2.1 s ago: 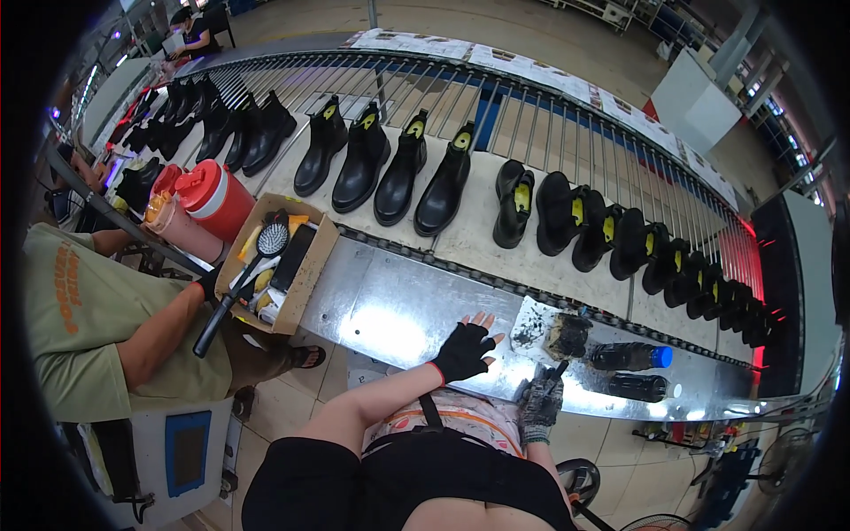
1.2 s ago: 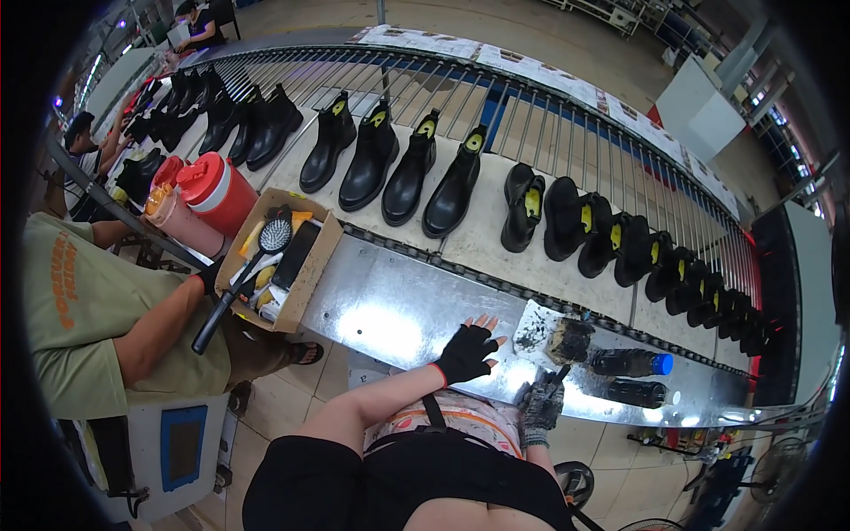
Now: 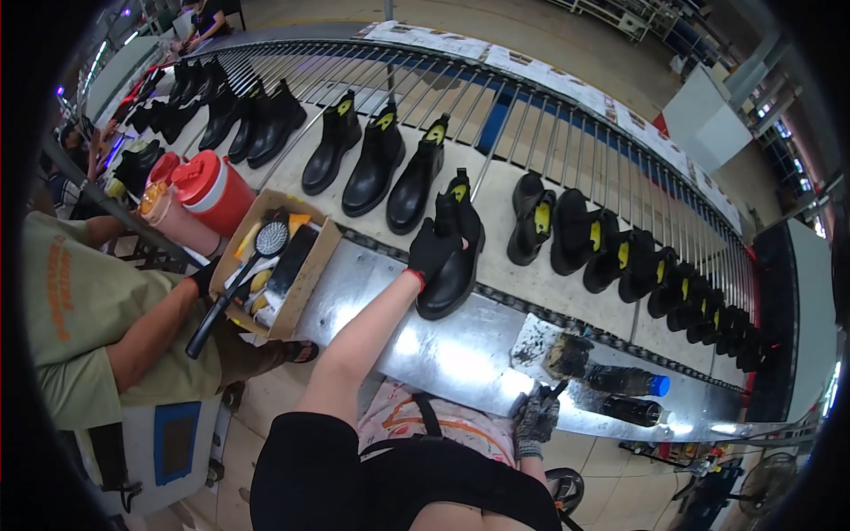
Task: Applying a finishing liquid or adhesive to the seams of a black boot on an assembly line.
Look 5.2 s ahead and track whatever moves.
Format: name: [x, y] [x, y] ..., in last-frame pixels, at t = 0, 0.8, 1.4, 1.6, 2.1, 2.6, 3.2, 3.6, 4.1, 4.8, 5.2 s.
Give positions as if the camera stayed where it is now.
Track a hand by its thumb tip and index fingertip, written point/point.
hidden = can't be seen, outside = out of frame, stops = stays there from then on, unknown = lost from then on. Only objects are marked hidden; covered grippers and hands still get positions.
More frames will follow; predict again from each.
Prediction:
black ankle boot with yellow insole: [454, 252] [446, 330] [441, 330] [443, 333] [460, 342] [461, 346] [467, 349] [465, 351] [470, 354] [477, 359] [482, 363]
black pen-shaped applicator: [558, 390] [548, 386] [542, 382] [546, 386] [549, 389] [543, 387] [647, 350] [671, 334] [687, 369] [680, 377] [678, 371]
left hand: [461, 242]/[435, 224] [452, 248]/[469, 252] [459, 221]/[466, 267] [444, 222]/[453, 274] [395, 277]/[432, 321] [381, 285]/[418, 324] [393, 300]/[427, 332] [395, 306]/[429, 335] [417, 314]/[440, 341] [434, 327]/[448, 347] [433, 331]/[450, 350]
right hand: [537, 390]/[537, 395] [524, 397]/[530, 388] [531, 394]/[540, 382] [539, 398]/[548, 385] [539, 403]/[553, 393] [531, 406]/[553, 388] [609, 373]/[637, 351] [628, 344]/[648, 320] [662, 392]/[664, 348] [665, 388]/[657, 354] [668, 374]/[653, 353]

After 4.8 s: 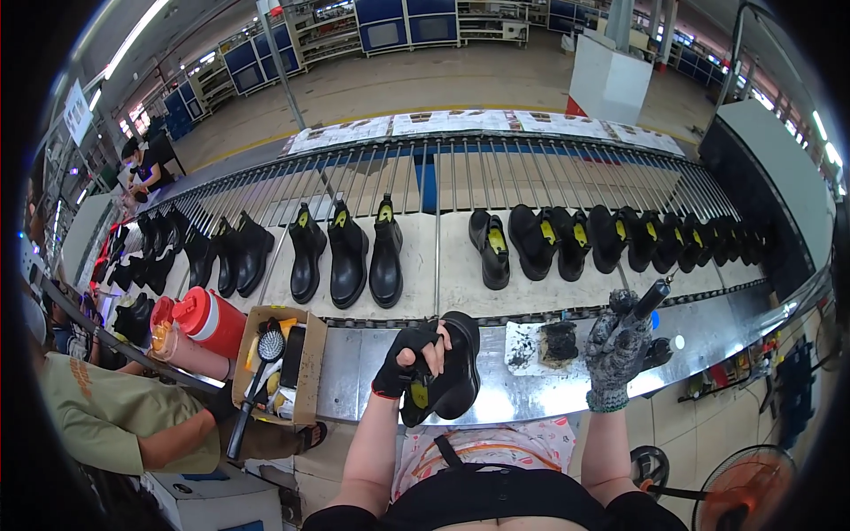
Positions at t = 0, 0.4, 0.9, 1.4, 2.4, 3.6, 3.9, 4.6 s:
black pen-shaped applicator: [648, 301] [644, 297] [639, 300] [640, 297] [562, 396] [564, 383] [566, 379] [508, 362]
left hand: [401, 355]/[432, 373] [401, 358]/[434, 374] [394, 360]/[429, 377] [397, 356]/[431, 374] [378, 354]/[416, 375] [375, 354]/[413, 373] [392, 357]/[422, 377] [418, 360]/[435, 383]
right hand: [635, 318]/[617, 295] [633, 306]/[612, 296] [626, 310]/[611, 299] [628, 304]/[610, 296] [559, 408]/[558, 414] [560, 397]/[568, 381] [570, 401]/[571, 387] [521, 430]/[518, 386]

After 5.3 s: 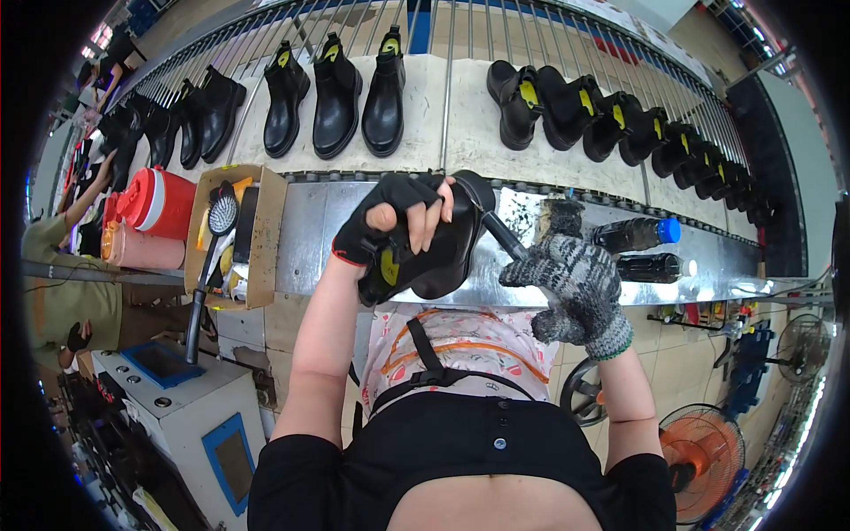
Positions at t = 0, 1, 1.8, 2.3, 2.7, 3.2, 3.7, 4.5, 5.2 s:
black ankle boot with yellow insole: [436, 246] [377, 206] [390, 211] [401, 220] [422, 239] [432, 244] [427, 250] [441, 242] [385, 232]
black pen-shaped applicator: [503, 236] [458, 248] [467, 258] [493, 243] [493, 240] [480, 248] [472, 271] [512, 302] [560, 282]
left hand: [377, 213]/[406, 247] [292, 140]/[330, 168] [321, 149]/[338, 146] [365, 191]/[329, 173] [409, 249]/[353, 226] [414, 280]/[374, 257] [411, 299]/[393, 281] [437, 276]/[440, 263] [339, 224]/[329, 197]
right hand: [516, 332]/[511, 268] [475, 283]/[466, 267] [492, 266]/[476, 270] [508, 256]/[498, 258] [507, 256]/[493, 256] [495, 271]/[483, 265] [491, 305]/[484, 284] [524, 352]/[520, 330] [549, 303]/[566, 279]

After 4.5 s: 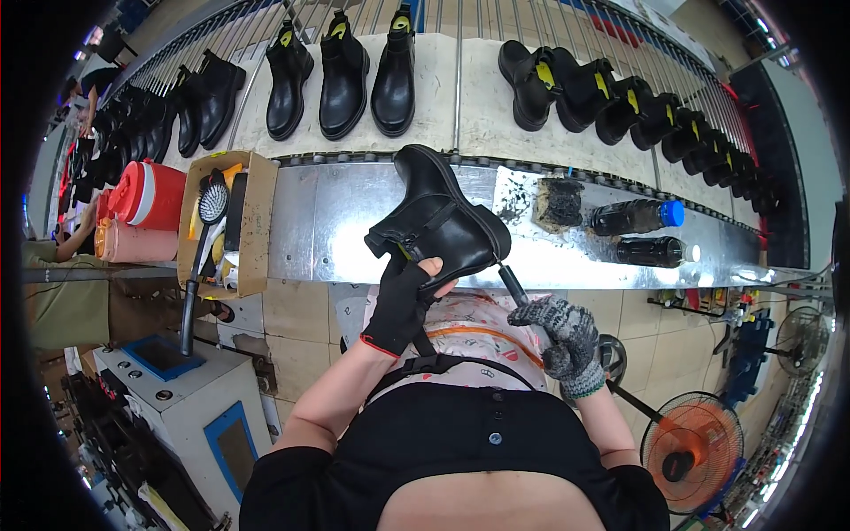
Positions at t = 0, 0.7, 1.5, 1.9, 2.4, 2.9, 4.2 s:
black ankle boot with yellow insole: [438, 223] [377, 214] [358, 235] [369, 232] [385, 231] [365, 231] [453, 112]
black pen-shaped applicator: [514, 287] [563, 264] [566, 245] [559, 248] [559, 243] [559, 242] [550, 245]
left hand: [434, 260]/[437, 245] [331, 206]/[320, 179] [315, 230]/[317, 220] [340, 238]/[330, 196] [360, 247]/[350, 191] [321, 228]/[323, 213] [454, 85]/[425, 75]
right hand: [526, 340]/[521, 316] [551, 286]/[568, 261] [542, 256]/[546, 259] [545, 262]/[545, 255] [542, 260]/[542, 253] [540, 260]/[540, 252] [536, 263]/[534, 256]

